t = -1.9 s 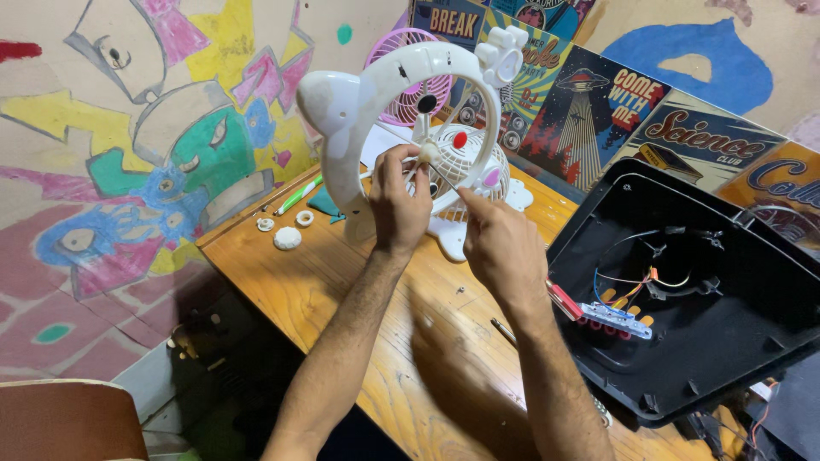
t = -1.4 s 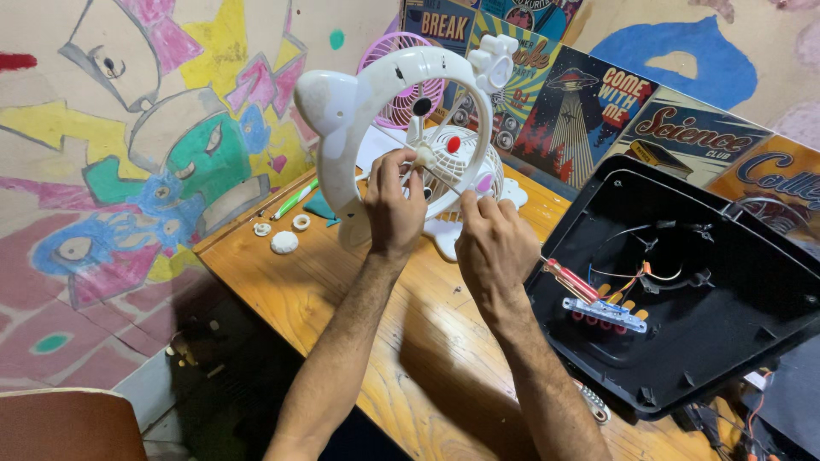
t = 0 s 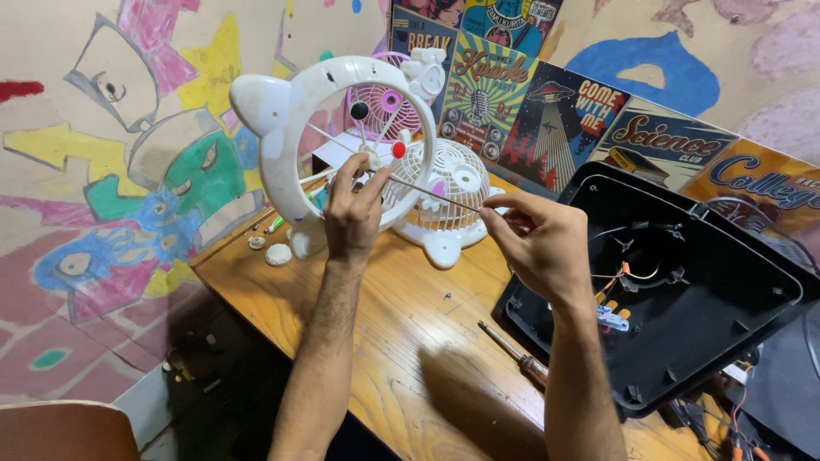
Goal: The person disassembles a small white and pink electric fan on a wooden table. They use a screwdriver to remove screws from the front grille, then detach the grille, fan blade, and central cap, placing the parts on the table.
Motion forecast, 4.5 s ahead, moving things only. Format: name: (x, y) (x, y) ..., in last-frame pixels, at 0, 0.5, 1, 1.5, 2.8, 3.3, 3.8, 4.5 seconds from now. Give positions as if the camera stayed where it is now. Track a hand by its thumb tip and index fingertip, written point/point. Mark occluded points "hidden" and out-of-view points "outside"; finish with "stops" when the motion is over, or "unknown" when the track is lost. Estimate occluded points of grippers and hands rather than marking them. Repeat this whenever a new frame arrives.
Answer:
white cat-shaped fan ring with spokes: (348, 151) (345, 158) (344, 162) (344, 167) (345, 174) stops
red-handled screwdriver: (469, 209) (459, 218) (458, 218) (457, 211) (456, 213) (458, 211) (458, 215) (451, 217)
left hand: (378, 181)/(385, 167) (364, 186)/(380, 170) (363, 190)/(379, 171) (365, 193)/(379, 173) (367, 195)/(379, 180) (370, 196)/(379, 181) (366, 196)/(379, 181) (373, 193)/(377, 181)
right hand: (480, 209)/(485, 198) (471, 233)/(473, 229) (458, 232)/(462, 205) (469, 215)/(479, 199) (468, 218)/(482, 193) (465, 216)/(485, 179) (460, 225)/(475, 187) (454, 225)/(465, 193)

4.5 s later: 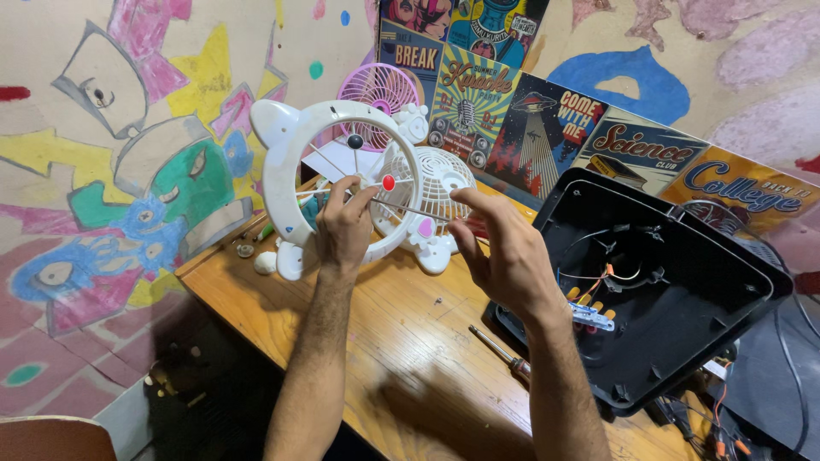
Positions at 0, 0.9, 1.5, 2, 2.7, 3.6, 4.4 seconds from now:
white cat-shaped fan ring with spokes: (342, 184) (344, 187) (345, 186) (347, 186) (348, 187) (376, 275) (373, 301)
red-handled screwdriver: (448, 220) (452, 217) (452, 218) (453, 217) (486, 204) (483, 206) (437, 280)
left hand: (369, 199)/(374, 187) (366, 201)/(373, 189) (367, 204)/(375, 188) (368, 202)/(377, 189) (368, 201)/(375, 186) (383, 276)/(391, 264) (379, 304)/(392, 272)
right hand: (451, 228)/(462, 197) (456, 225)/(466, 199) (456, 224)/(468, 197) (458, 223)/(468, 197) (502, 207)/(513, 196) (465, 213)/(473, 210) (406, 283)/(414, 270)

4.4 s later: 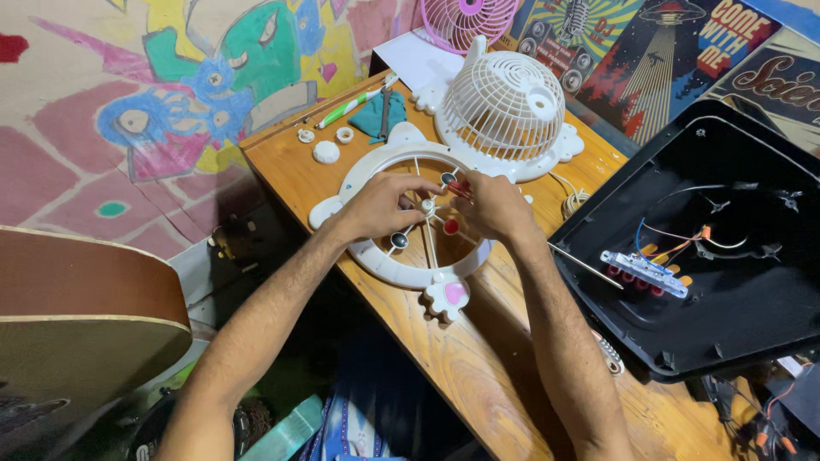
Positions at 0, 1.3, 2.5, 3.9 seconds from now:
red-handled screwdriver: (487, 207) (447, 209) (448, 168) (369, 97)
left hand: (424, 218)/(443, 188) (410, 222)/(406, 218) (403, 194)/(406, 184) (345, 132)/(346, 127)
right hand: (454, 204)/(465, 192) (424, 211)/(436, 213) (427, 172)/(438, 180) (356, 114)/(369, 117)

